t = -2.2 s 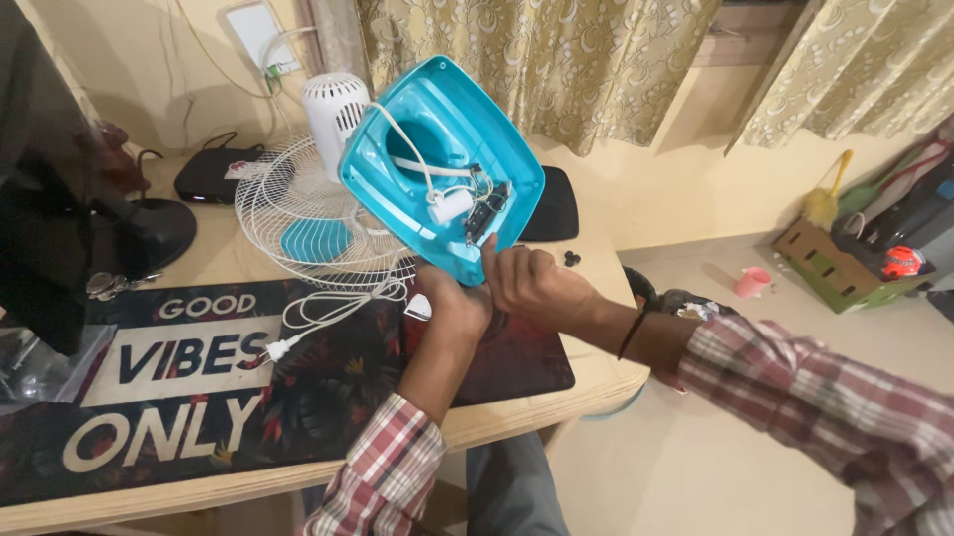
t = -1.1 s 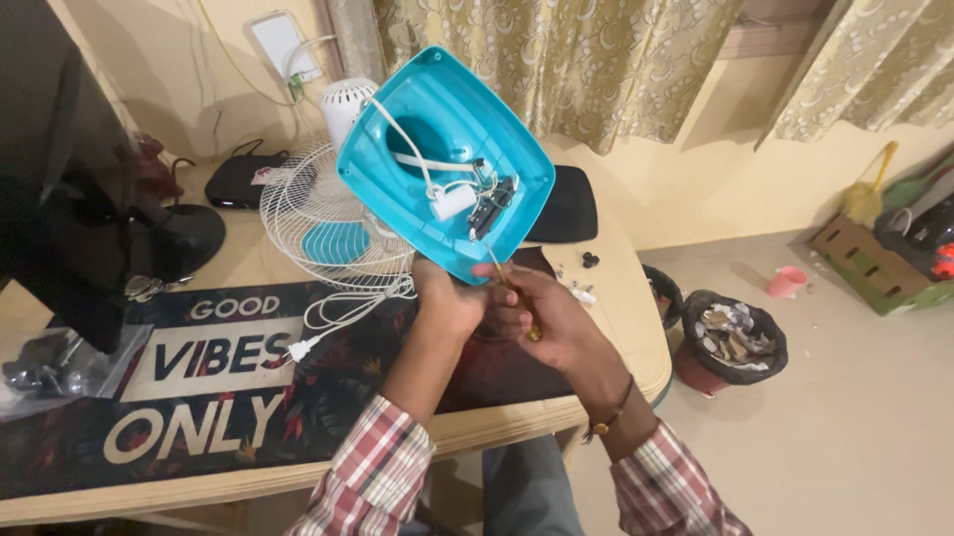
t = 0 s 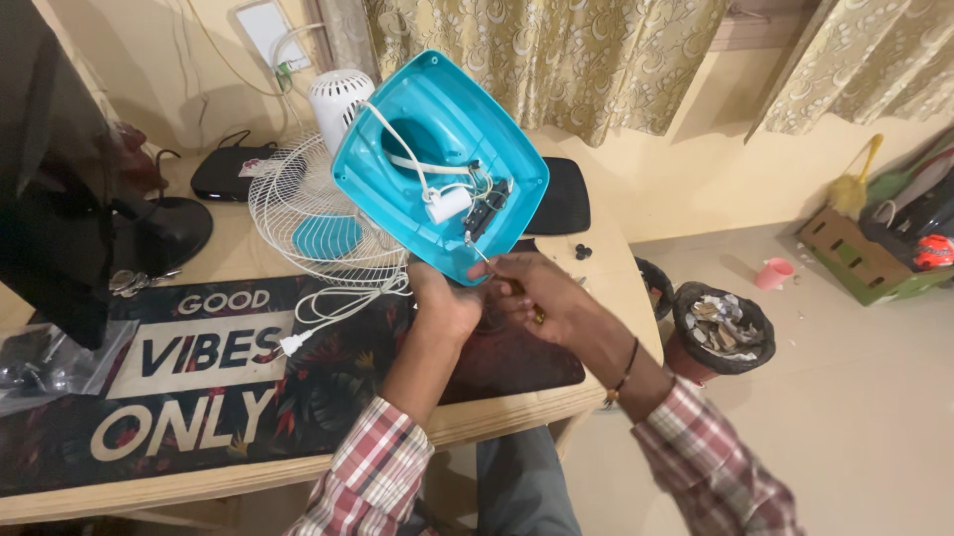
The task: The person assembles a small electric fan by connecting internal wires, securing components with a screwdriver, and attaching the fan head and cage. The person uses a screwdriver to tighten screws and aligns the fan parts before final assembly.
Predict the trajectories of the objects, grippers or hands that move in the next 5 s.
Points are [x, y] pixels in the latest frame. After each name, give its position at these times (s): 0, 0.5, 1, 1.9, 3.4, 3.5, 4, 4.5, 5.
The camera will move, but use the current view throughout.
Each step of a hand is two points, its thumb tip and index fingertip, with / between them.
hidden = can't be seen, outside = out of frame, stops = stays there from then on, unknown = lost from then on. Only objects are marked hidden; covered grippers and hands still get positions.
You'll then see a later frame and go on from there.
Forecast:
yellow-handled screwdriver: [510, 283] hidden hidden [515, 301] hidden hidden hidden [524, 292] [503, 286]
right hand: [494, 262]/[477, 277] [502, 255]/[502, 265] [514, 244]/[511, 227] [509, 272]/[482, 274] [499, 258]/[496, 272] [498, 259]/[502, 263] [514, 244]/[510, 227] [517, 301]/[504, 262] [511, 280]/[482, 277]

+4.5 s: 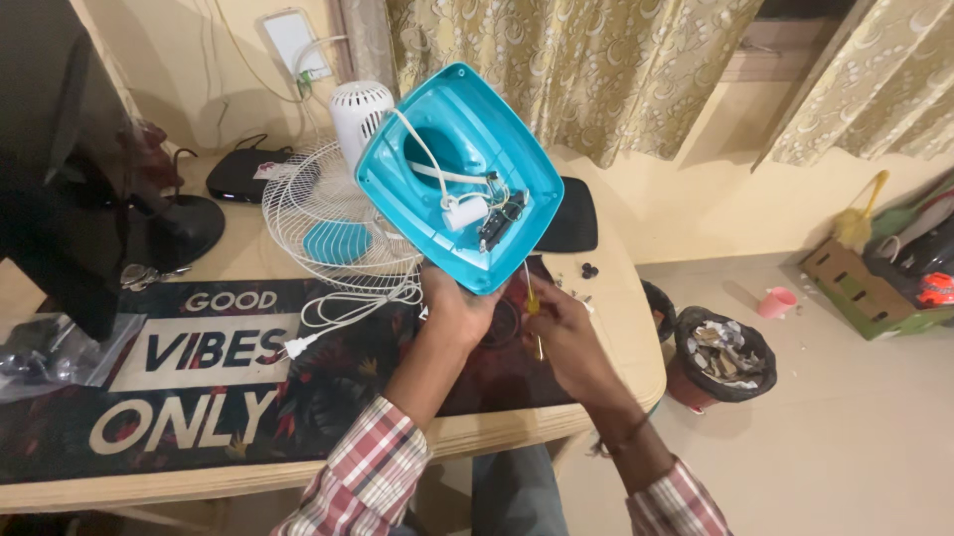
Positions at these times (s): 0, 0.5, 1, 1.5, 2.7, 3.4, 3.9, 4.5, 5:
yellow-handled screwdriver: [532, 305] [512, 299] [509, 302] [509, 297] [539, 263] [512, 300] [507, 298] [509, 301] [526, 292]
left hand: [439, 240]/[469, 223] [439, 252]/[469, 241] [439, 252]/[471, 242] [439, 260]/[469, 250] [443, 245]/[473, 234] [445, 253]/[464, 244] [446, 255]/[466, 242] [440, 255]/[466, 245] [440, 252]/[475, 243]
right hand: [525, 314]/[514, 274] [521, 293]/[492, 289] [513, 296]/[484, 289] [519, 294]/[489, 293] [541, 283]/[528, 249] [514, 296]/[488, 279] [512, 297]/[484, 280] [514, 299]/[487, 282] [521, 282]/[500, 284]

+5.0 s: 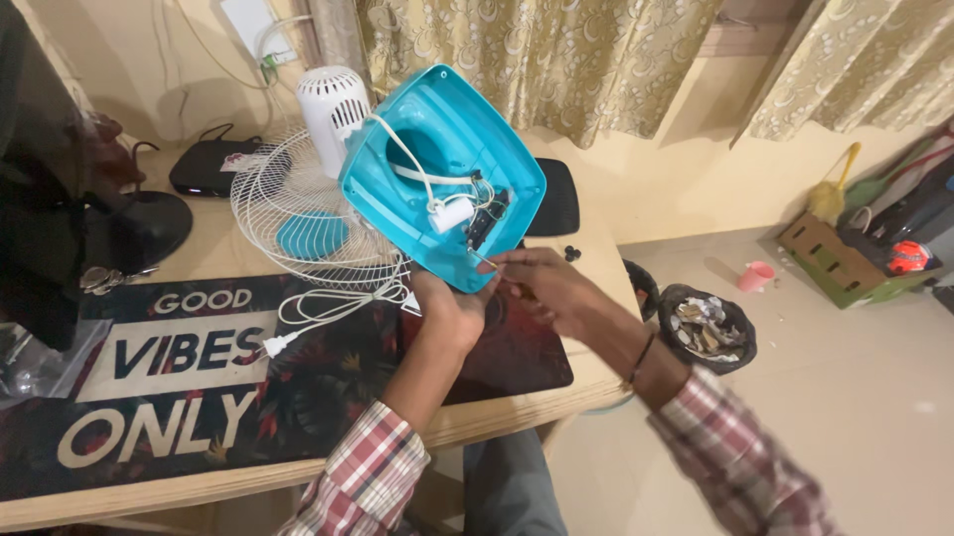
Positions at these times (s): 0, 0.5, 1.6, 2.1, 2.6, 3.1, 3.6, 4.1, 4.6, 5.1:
teal and white table fan: [413, 173] [413, 168] [407, 172] [412, 179] [415, 181] [421, 203] [420, 211] [424, 221] stops
yellow-handled screwdriver: [510, 280] hidden [490, 267] [491, 275] [615, 237] [601, 252] [565, 241] [614, 243] [599, 254] [593, 265]
left hand: [420, 242]/[456, 232] [429, 231]/[450, 218] [423, 238]/[454, 226] [426, 250]/[451, 242] [418, 247]/[445, 235] [422, 288]/[442, 277] [412, 313]/[427, 302] [413, 330]/[424, 315] [477, 352]/[470, 328] [482, 339]/[472, 303]
right hand: [504, 270]/[484, 273] [504, 264]/[487, 225] [481, 272]/[479, 263] [484, 282]/[486, 275] [585, 240]/[584, 250] [576, 259]/[579, 257] [547, 253]/[554, 248] [598, 255]/[599, 241] [599, 266]/[609, 241] [590, 272]/[596, 264]

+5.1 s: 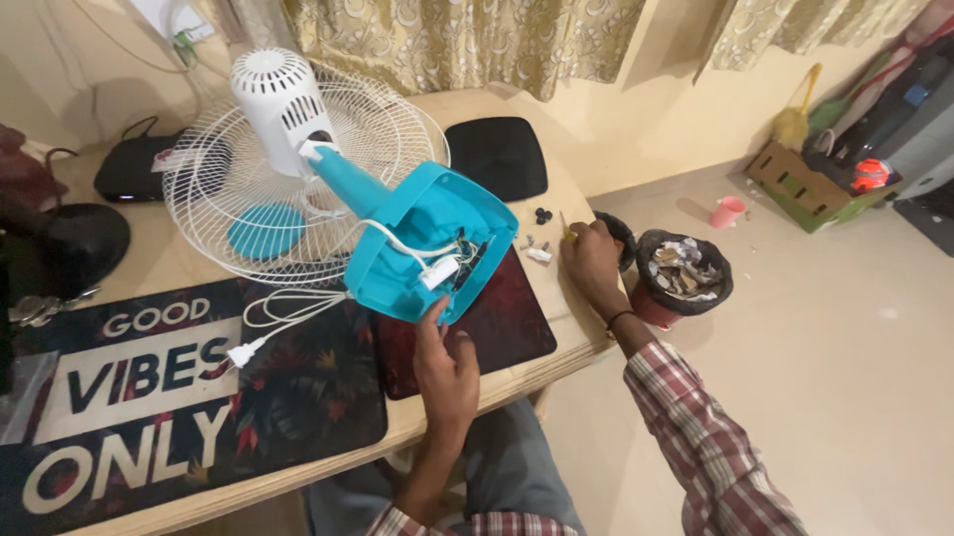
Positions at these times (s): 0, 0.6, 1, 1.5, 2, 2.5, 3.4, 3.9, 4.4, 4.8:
teal and white table fan: [382, 208] [382, 208] [382, 208] [382, 221] [376, 222] [373, 223] [373, 224] [373, 224] [375, 217] [353, 204]
yellow-handled screwdriver: [568, 234] [571, 248] [574, 262] [574, 262] [574, 262] [574, 262] [572, 246] [595, 235] [488, 314] [477, 307]
left hand: [461, 333]/[444, 297] [454, 344]/[432, 309] [434, 338]/[409, 300] [430, 299]/[418, 278] [414, 288]/[410, 275] [402, 283]/[396, 279] [441, 323]/[408, 290] [402, 310]/[421, 293] [404, 292]/[437, 277] [380, 276]/[416, 259]
right hand: [566, 241]/[571, 230] [536, 262]/[541, 236] [484, 312]/[480, 286] [445, 287]/[439, 273] [434, 287]/[429, 276] [504, 279]/[498, 273] [578, 255]/[584, 252] [599, 250]/[602, 233] [488, 329]/[489, 309] [481, 324]/[473, 297]

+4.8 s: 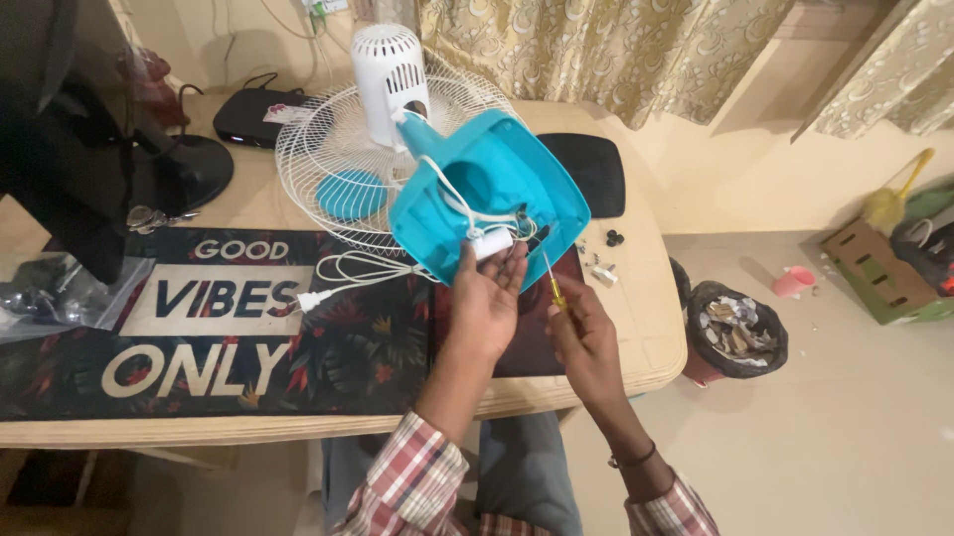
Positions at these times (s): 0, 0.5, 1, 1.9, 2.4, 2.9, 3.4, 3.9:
teal and white table fan: [459, 176] [443, 164] [432, 165] [447, 172] [454, 173] [451, 170] [453, 170] [461, 171]
yellow-handled screwdriver: [558, 292] [501, 254] [468, 258] [494, 267] [510, 280] [507, 275] [508, 270] [516, 268]
left hand: [464, 247]/[498, 240] [448, 233]/[485, 229] [441, 231]/[486, 229] [464, 238]/[503, 236] [467, 236]/[505, 231] [464, 235]/[504, 233] [467, 237]/[505, 235] [475, 236]/[513, 240]
right hand: [554, 310]/[550, 284] [518, 273]/[507, 251] [490, 272]/[469, 246] [511, 271]/[485, 260] [527, 276]/[503, 267] [518, 267]/[497, 258] [525, 265]/[497, 257] [526, 260]/[499, 260]

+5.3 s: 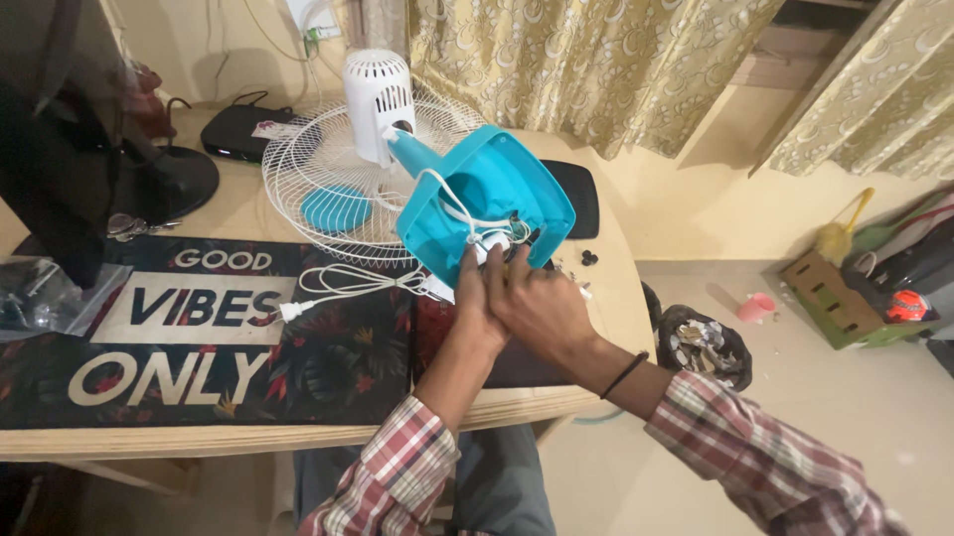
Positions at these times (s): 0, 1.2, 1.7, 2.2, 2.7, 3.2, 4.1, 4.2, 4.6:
teal and white table fan: [452, 189] [442, 181] [426, 178] [426, 170] [436, 171] [470, 163] [463, 166] stops
yellow-handled screwdriver: hidden [537, 228] [476, 205] [484, 174] [546, 202] [521, 240] [510, 231] stops
left hand: [468, 244]/[507, 237] [452, 247]/[481, 241] [458, 268]/[464, 250] [417, 267]/[381, 240] [425, 221]/[439, 197] [473, 219]/[453, 193] [487, 217]/[462, 193] stops
right hand: [517, 286]/[505, 245] [511, 229]/[532, 199] [473, 206]/[470, 191] [476, 176]/[477, 166] [512, 194]/[524, 169] [530, 253]/[509, 217] [514, 232]/[494, 213] [514, 232]/[494, 214] [516, 234]/[501, 230]

